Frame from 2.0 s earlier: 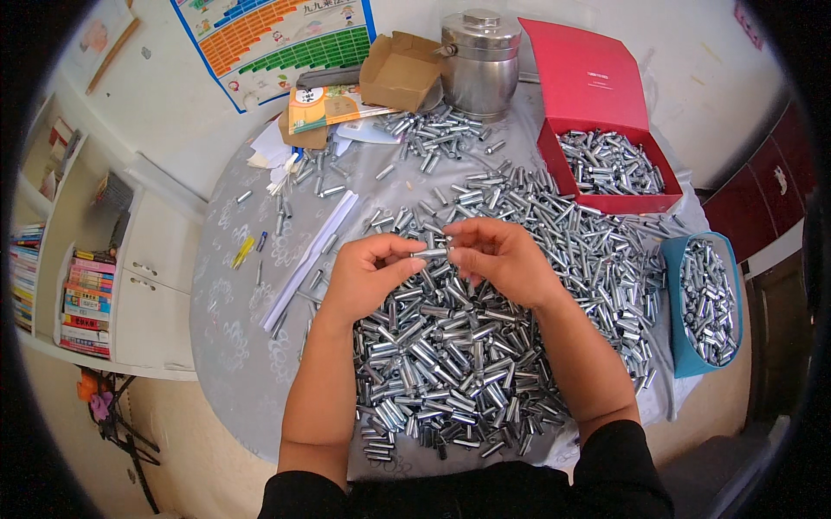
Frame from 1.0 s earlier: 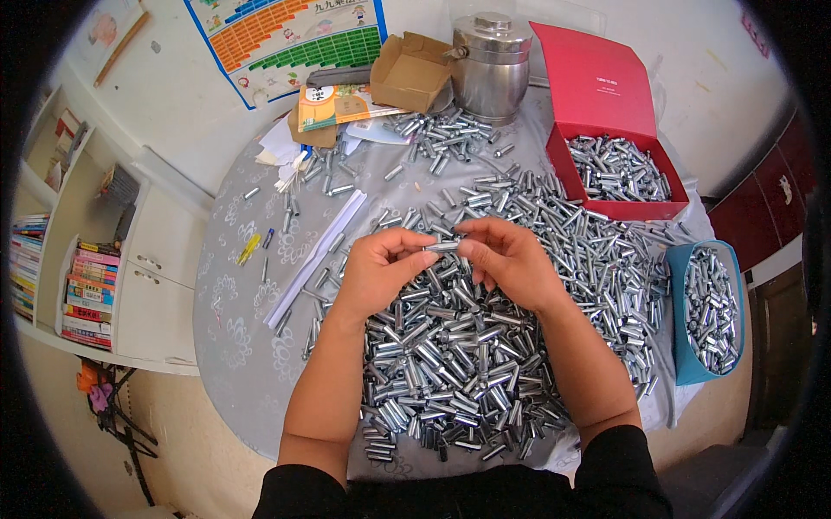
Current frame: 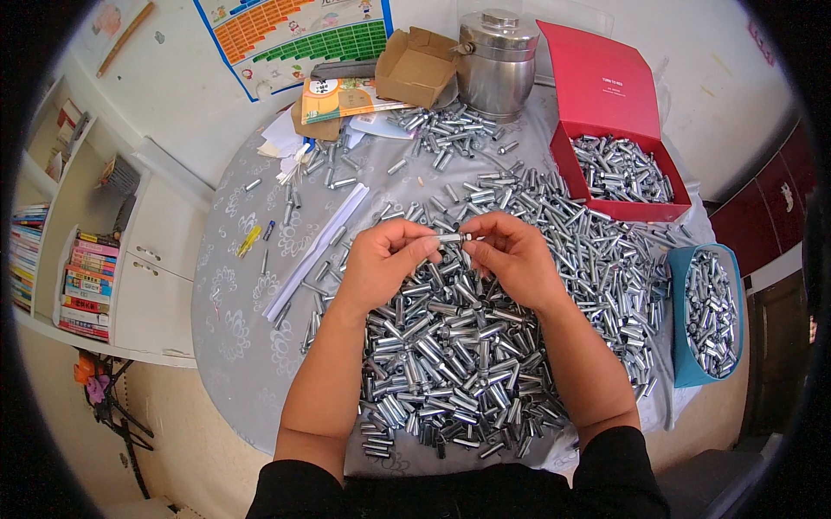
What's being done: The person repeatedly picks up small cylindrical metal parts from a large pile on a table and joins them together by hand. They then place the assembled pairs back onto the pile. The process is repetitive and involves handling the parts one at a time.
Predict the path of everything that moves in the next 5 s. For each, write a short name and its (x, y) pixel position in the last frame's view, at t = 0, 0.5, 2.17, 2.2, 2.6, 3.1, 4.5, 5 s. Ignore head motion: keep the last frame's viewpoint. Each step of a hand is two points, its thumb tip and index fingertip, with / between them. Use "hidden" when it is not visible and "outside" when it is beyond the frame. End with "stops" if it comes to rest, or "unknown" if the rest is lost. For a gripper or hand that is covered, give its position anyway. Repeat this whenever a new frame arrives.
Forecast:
right hand: (467, 248)/(464, 233) (463, 245)/(464, 221) (466, 243)/(465, 250) (464, 245)/(464, 253) (467, 241)/(465, 232) (467, 239)/(465, 229) (466, 245)/(462, 226) (463, 246)/(462, 222)

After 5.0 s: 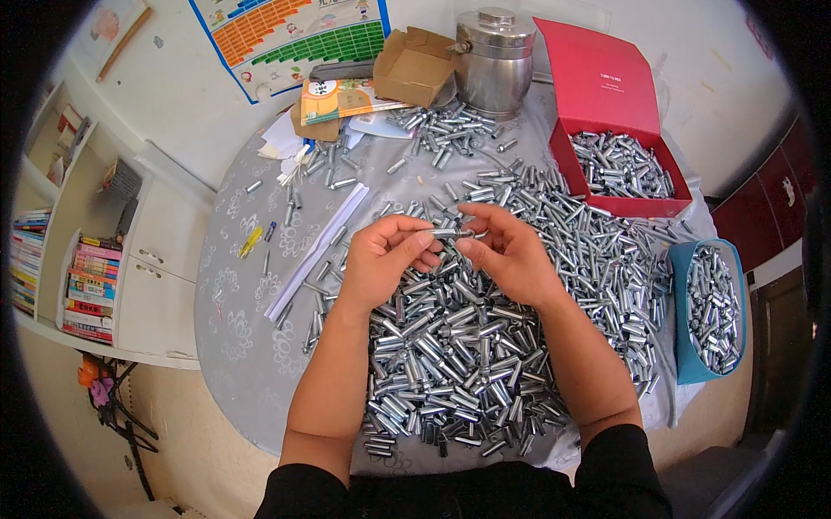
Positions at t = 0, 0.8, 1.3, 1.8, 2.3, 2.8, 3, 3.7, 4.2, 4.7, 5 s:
silver expansion bolt with sleeve: hidden hidden (471, 304) (448, 239) (446, 231) (443, 234) (445, 233) (446, 233) (451, 236) hidden hidden
left hand: (425, 237)/(431, 226) (437, 267)/(440, 259) (469, 311)/(478, 297) (434, 245)/(438, 228) (427, 237)/(429, 223) (424, 239)/(426, 225) (426, 239)/(427, 226) (425, 235)/(426, 225) (431, 239)/(434, 227) (387, 218)/(399, 220) (390, 217)/(399, 220)
right hand: (463, 244)/(461, 220) (477, 235)/(474, 230) (497, 211)/(488, 221) (469, 237)/(465, 245) (470, 234)/(465, 222) (466, 242)/(464, 228) (466, 243)/(462, 229) (463, 247)/(461, 221) (465, 250)/(462, 235) (471, 298)/(466, 287) (476, 315)/(469, 303)

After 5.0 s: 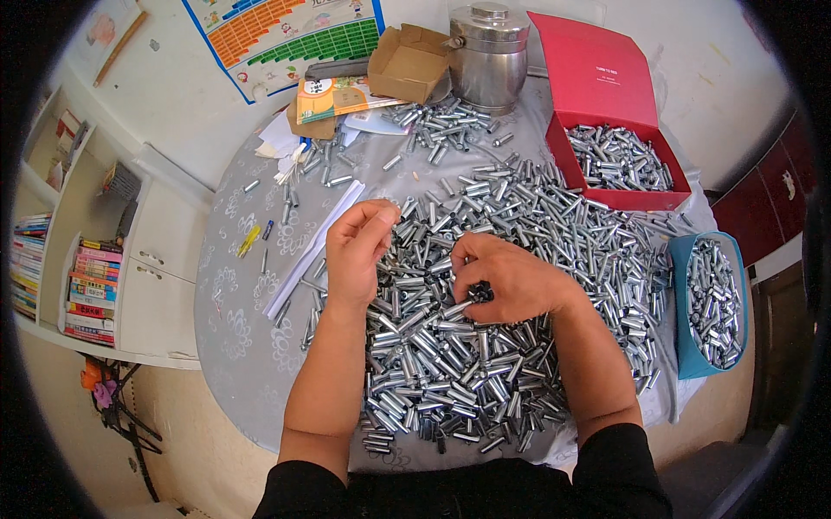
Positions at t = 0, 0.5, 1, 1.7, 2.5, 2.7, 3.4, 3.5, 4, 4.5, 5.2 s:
silver expansion bolt with sleeve: (458, 308) (448, 239) (450, 232) (442, 225) (445, 229) (445, 228) (442, 227) (443, 228) (443, 227) (443, 227) (447, 237)
left hand: (385, 213)/(394, 215) (436, 253)/(438, 232) (431, 238)/(435, 238) (421, 230)/(426, 222) stops
right hand: (473, 310)/(466, 298) (465, 242)/(465, 244) (464, 231)/(459, 225) stops

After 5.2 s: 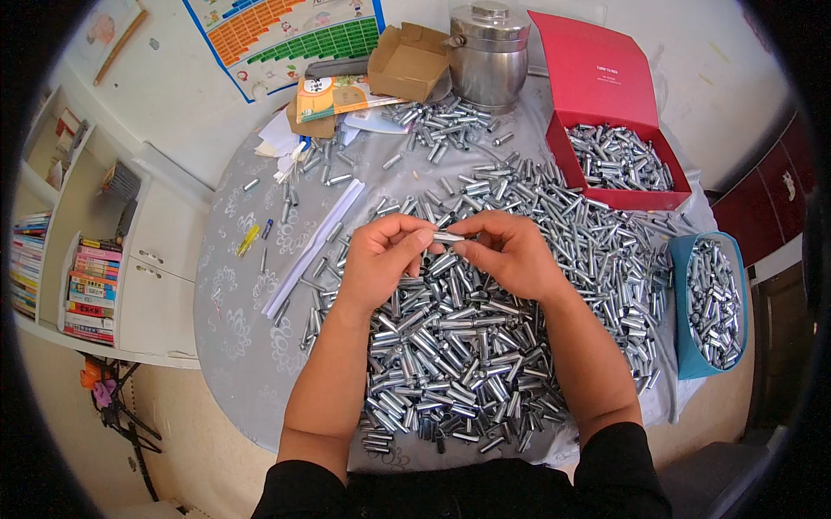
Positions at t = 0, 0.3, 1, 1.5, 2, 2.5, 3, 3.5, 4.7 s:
silver expansion bolt with sleeve: (447, 236) (423, 240) hidden hidden hidden hidden hidden hidden hidden
left hand: (427, 232)/(432, 231) (401, 228)/(408, 235) (391, 220)/(401, 238) (439, 249)/(437, 226) (441, 245)/(436, 229) (425, 236)/(427, 244) (430, 239)/(429, 245) (428, 235)/(430, 243) (426, 233)/(429, 247)
right hand: (463, 249)/(458, 235) (476, 245)/(476, 236) (495, 294)/(487, 275) (481, 218)/(478, 226) (477, 222)/(472, 228) (468, 235)/(462, 233) (469, 232)/(464, 229) stops

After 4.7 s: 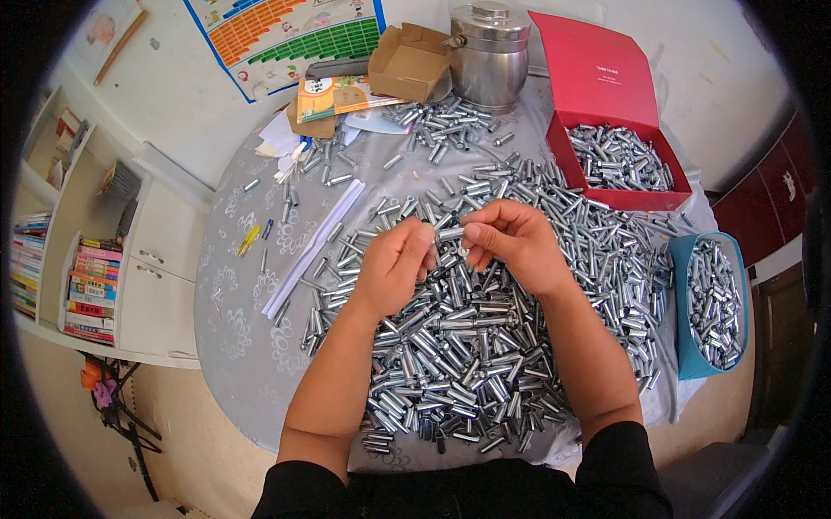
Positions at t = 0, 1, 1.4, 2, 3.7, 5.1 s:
silver expansion bolt with sleeve: hidden hidden hidden hidden (452, 316) (456, 236)
left hand: (425, 233)/(429, 247) (429, 232)/(430, 240) (428, 233)/(432, 248) (423, 230)/(426, 245) (379, 221)/(397, 226) (437, 242)/(441, 242)
right hand: (472, 227)/(467, 227) (475, 222)/(469, 223) (475, 222)/(470, 223) (475, 222)/(471, 224) (470, 320)/(454, 301) (467, 240)/(473, 231)

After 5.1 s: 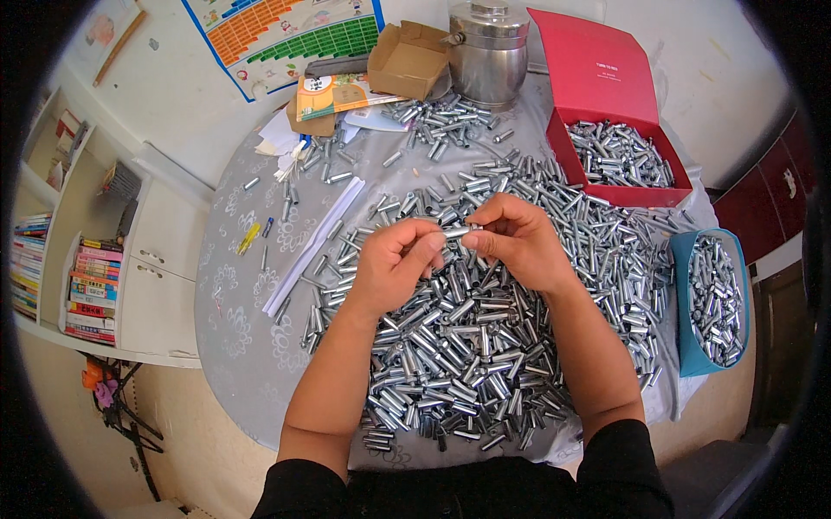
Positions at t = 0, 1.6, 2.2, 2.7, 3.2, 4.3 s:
silver expansion bolt with sleeve: (456, 232) (445, 222) (444, 223) (442, 221) (443, 222) (403, 251)
left hand: (437, 238)/(441, 239) (423, 224)/(429, 235) (422, 223)/(429, 236) unknown
right hand: (467, 237)/(473, 228) (468, 232)/(463, 215) (467, 229)/(464, 215) (466, 232)/(463, 215) (466, 230)/(462, 213) (479, 233)/(479, 218)

